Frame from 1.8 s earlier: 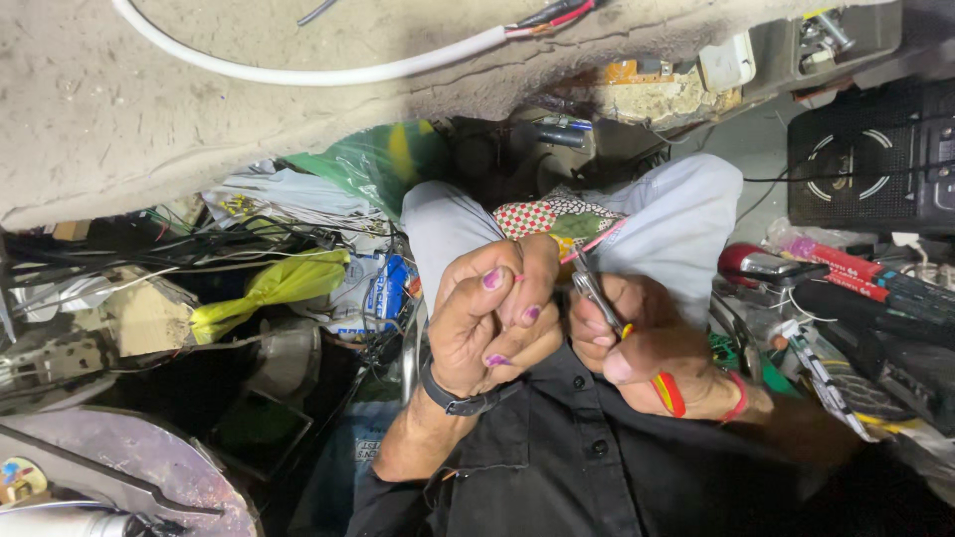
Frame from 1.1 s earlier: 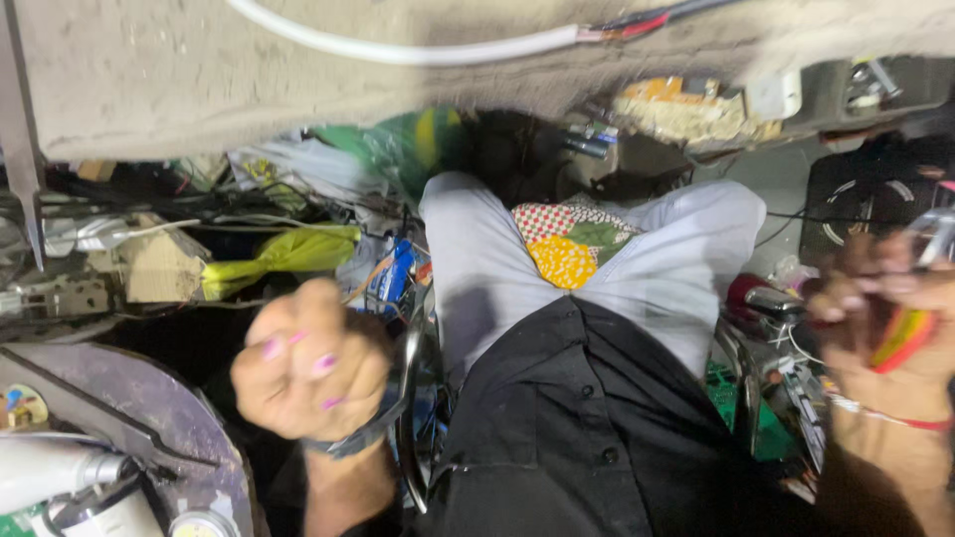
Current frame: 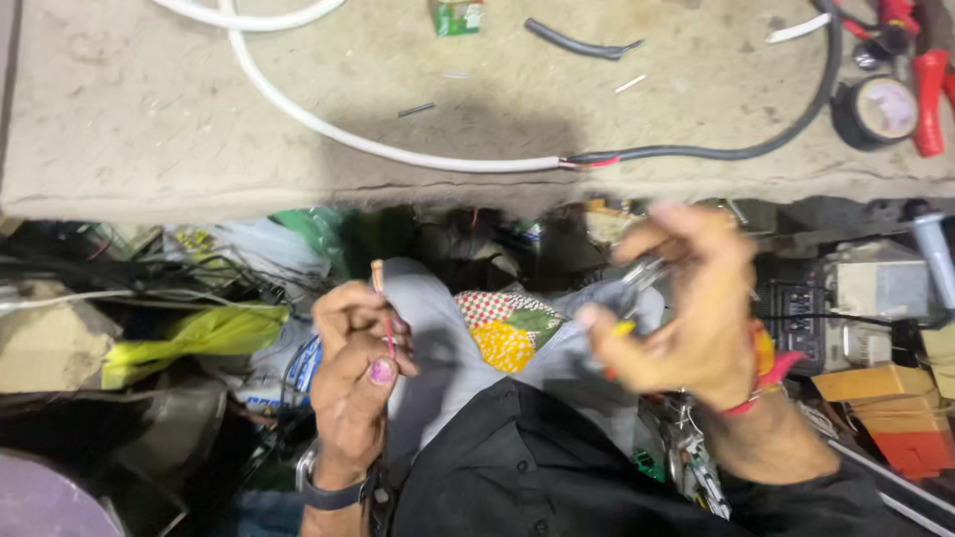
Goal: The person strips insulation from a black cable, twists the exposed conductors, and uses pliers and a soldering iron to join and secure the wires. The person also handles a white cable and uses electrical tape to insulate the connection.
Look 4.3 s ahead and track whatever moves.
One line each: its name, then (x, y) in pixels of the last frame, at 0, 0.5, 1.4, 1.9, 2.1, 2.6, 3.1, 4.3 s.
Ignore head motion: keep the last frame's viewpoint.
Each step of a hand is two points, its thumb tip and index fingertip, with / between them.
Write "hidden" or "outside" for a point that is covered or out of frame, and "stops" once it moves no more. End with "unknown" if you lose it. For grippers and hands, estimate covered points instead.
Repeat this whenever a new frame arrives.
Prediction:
short red wire with bare copper end: (386, 316) (496, 292) (529, 340) (516, 305) (517, 305) (520, 301) (519, 301) (507, 300)
left hand: (389, 364)/(415, 366) (504, 357)/(501, 339) (527, 323)/(527, 303) (510, 303)/(525, 303) (509, 303)/(524, 302) (514, 307)/(528, 305) (513, 307)/(527, 307) (484, 304)/(494, 309)
right hand: (604, 303)/(667, 205) (612, 235)/(620, 196) (537, 289)/(535, 287) (542, 289)/(538, 285) (544, 289)/(540, 285) (541, 293)/(535, 286) (543, 296)/(534, 283) (553, 286)/(551, 288)

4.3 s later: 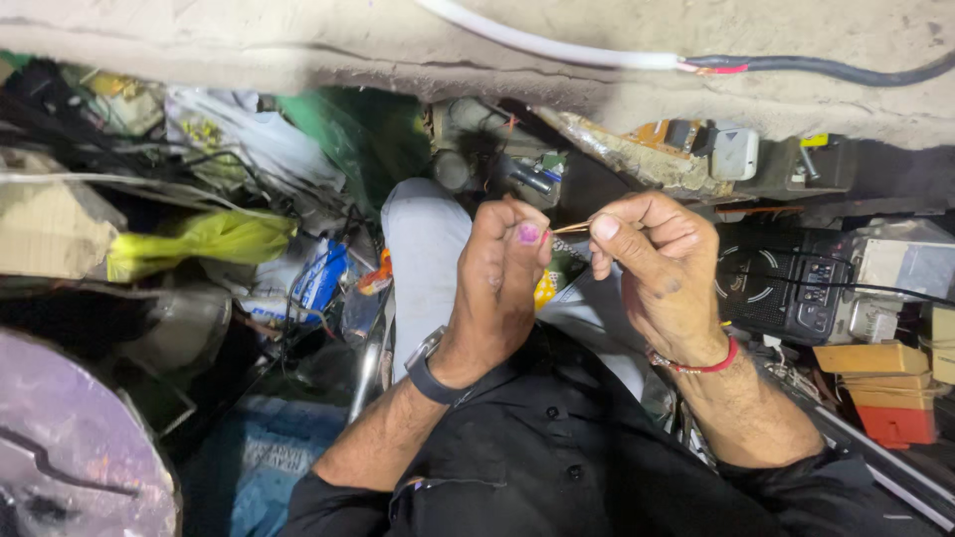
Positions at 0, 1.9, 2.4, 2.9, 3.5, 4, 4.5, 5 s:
red and yellow cutting pliers: hidden hidden (617, 286) (613, 284) (619, 265) (680, 56) outside outside
short red wire with bare copper end: (552, 234) (575, 194) (596, 217) (592, 218) (583, 204) outside outside outside
left hand: (530, 235)/(537, 242) (545, 211)/(552, 191) (568, 227)/(579, 211) (569, 233)/(575, 213) (560, 218)/(549, 150) outside outside outside

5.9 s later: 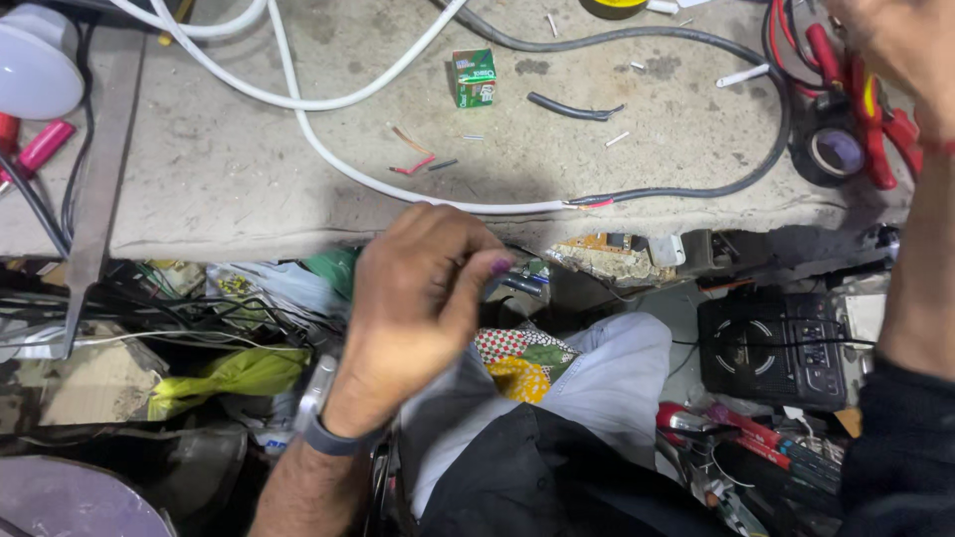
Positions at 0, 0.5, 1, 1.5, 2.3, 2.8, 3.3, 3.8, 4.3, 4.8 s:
thin bare copper strands: hidden hidden hidden (596, 319) (595, 312) (587, 327) (587, 304) (581, 280) (597, 255) (555, 247)
left hand: (491, 253)/(480, 249) (556, 328)/(548, 315) (567, 335)/(562, 323) (559, 337)/(562, 316) (578, 324)/(574, 321) (576, 339)/(570, 325) (580, 317)/(577, 299) (562, 222)/(574, 194) (564, 233)/(560, 211) (552, 236)/(566, 214)
right hand: (771, 42)/(815, 37) (576, 318)/(582, 263) (601, 324)/(605, 306) (613, 323)/(623, 318) (610, 321)/(618, 309) (595, 334)/(596, 314) (599, 316)/(599, 302) (596, 283)/(592, 279) (615, 264)/(610, 260) (563, 259)/(565, 255)

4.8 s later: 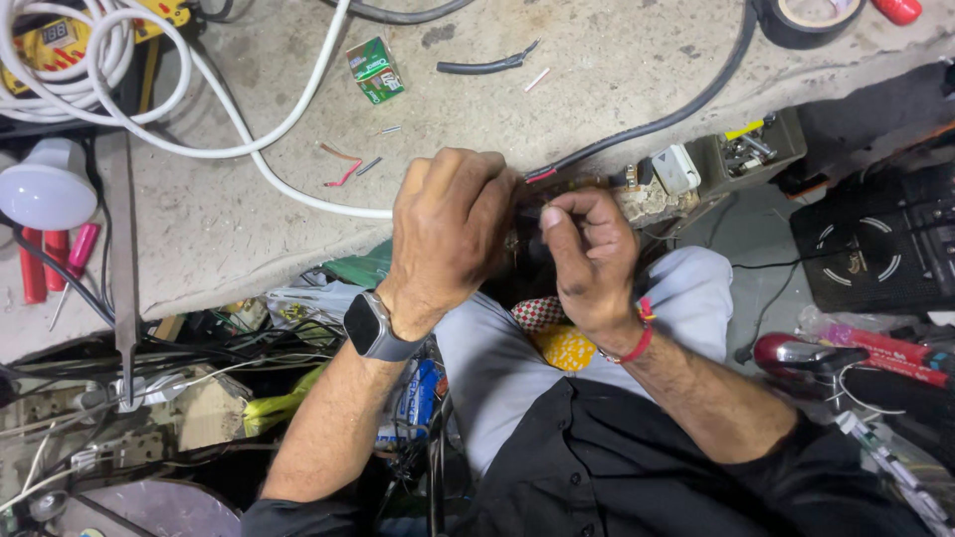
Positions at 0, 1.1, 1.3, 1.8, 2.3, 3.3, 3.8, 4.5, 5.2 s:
thin bare copper strands: (540, 206) (527, 191) (529, 188) (524, 184) (530, 182) (543, 190) (543, 164) (533, 147) (534, 141)
long white cable: (295, 195) (280, 199) (282, 199) (284, 195) (287, 196) (283, 200) (267, 205) (272, 205) (275, 207)
left hand: (511, 200)/(514, 174) (511, 204)/(513, 165) (515, 197)/(517, 177) (510, 192)/(515, 163) (508, 194)/(522, 176) (536, 201)/(529, 171) (526, 199)/(530, 170) (537, 199)/(531, 176) (528, 195)/(524, 181)
right hand: (552, 217)/(553, 211) (535, 197)/(533, 192) (537, 195)/(534, 195) (532, 193)/(529, 192) (538, 188)/(534, 193) (553, 202)/(557, 196) (556, 165)/(582, 151) (537, 153)/(561, 131) (536, 153)/(537, 128)

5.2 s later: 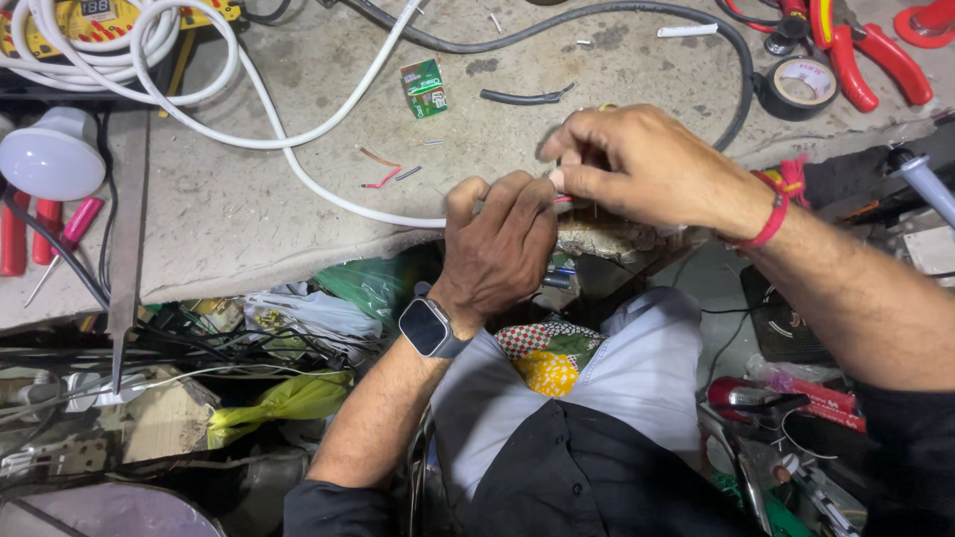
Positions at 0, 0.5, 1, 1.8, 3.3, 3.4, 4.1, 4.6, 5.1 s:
thin bare copper strands: (557, 169) (552, 210) hidden hidden hidden hidden hidden hidden hidden
long black cable: (731, 134) (731, 134) (719, 145) (730, 141) (726, 154) (726, 154) (706, 156) (686, 153) (683, 157)
left hand: (548, 216)/(547, 203) (543, 222)/(541, 206) (538, 232)/(539, 209) (526, 200)/(527, 199) (517, 186)/(520, 196) (517, 188)/(520, 198) (520, 208)/(523, 198) (531, 210)/(528, 200) (523, 218)/(530, 201)
right hand: (559, 179)/(559, 158) (561, 214)/(569, 202) (558, 211)/(546, 197) (530, 224)/(550, 203) (516, 212)/(539, 193) (521, 208)/(540, 192) (528, 218)/(536, 214) (535, 229)/(544, 225) (552, 242)/(566, 222)

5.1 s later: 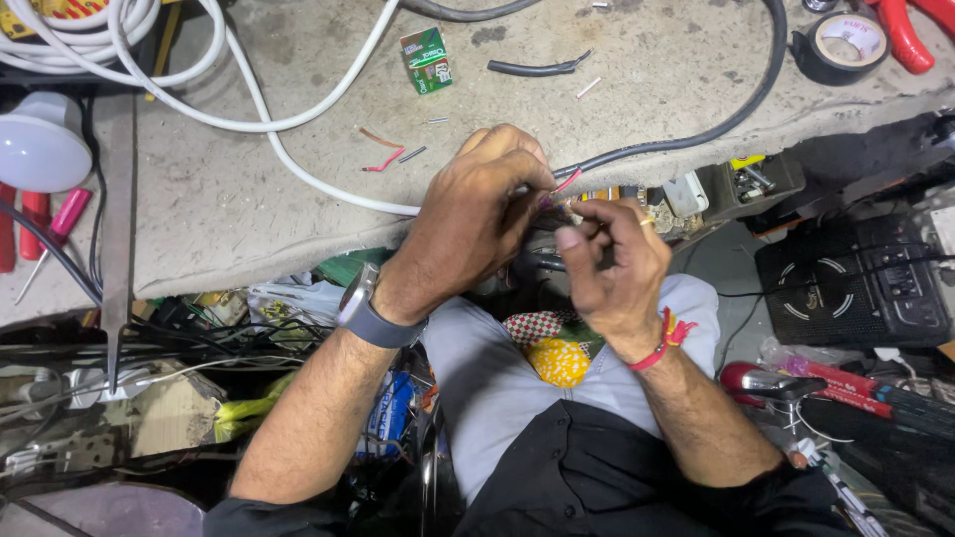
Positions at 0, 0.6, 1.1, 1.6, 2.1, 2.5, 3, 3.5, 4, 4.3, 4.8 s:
thin bare copper strands: hidden (546, 189) hidden hidden hidden hidden hidden hidden hidden hidden (550, 208)
long white cable: (321, 186) (329, 187) (331, 187) (329, 187) (331, 187) (330, 186) (336, 184) (335, 184) (334, 183) stops
long black cable: (721, 130) (725, 127) (729, 123) (732, 120) (735, 120) (736, 119) (736, 118) (737, 117) (740, 118) (746, 113) (751, 110)
left hand: (536, 202)/(544, 184) (543, 202)/(547, 183) (546, 199)/(548, 186) (544, 193)/(539, 183) (547, 201)/(542, 190) (544, 238)/(539, 183) (546, 232)/(549, 189) (548, 225)/(547, 192) (550, 196)/(541, 186) (559, 183)/(540, 172) (570, 169)/(546, 160)
right hand: (566, 227)/(581, 206) (570, 194)/(572, 179) (580, 200)/(566, 182) (579, 197)/(566, 177) (572, 188)/(572, 181) (569, 187)/(574, 181) (579, 189)/(583, 158) (574, 198)/(573, 181) (578, 191)/(584, 185) (577, 184)/(585, 179) (586, 178)/(591, 177)

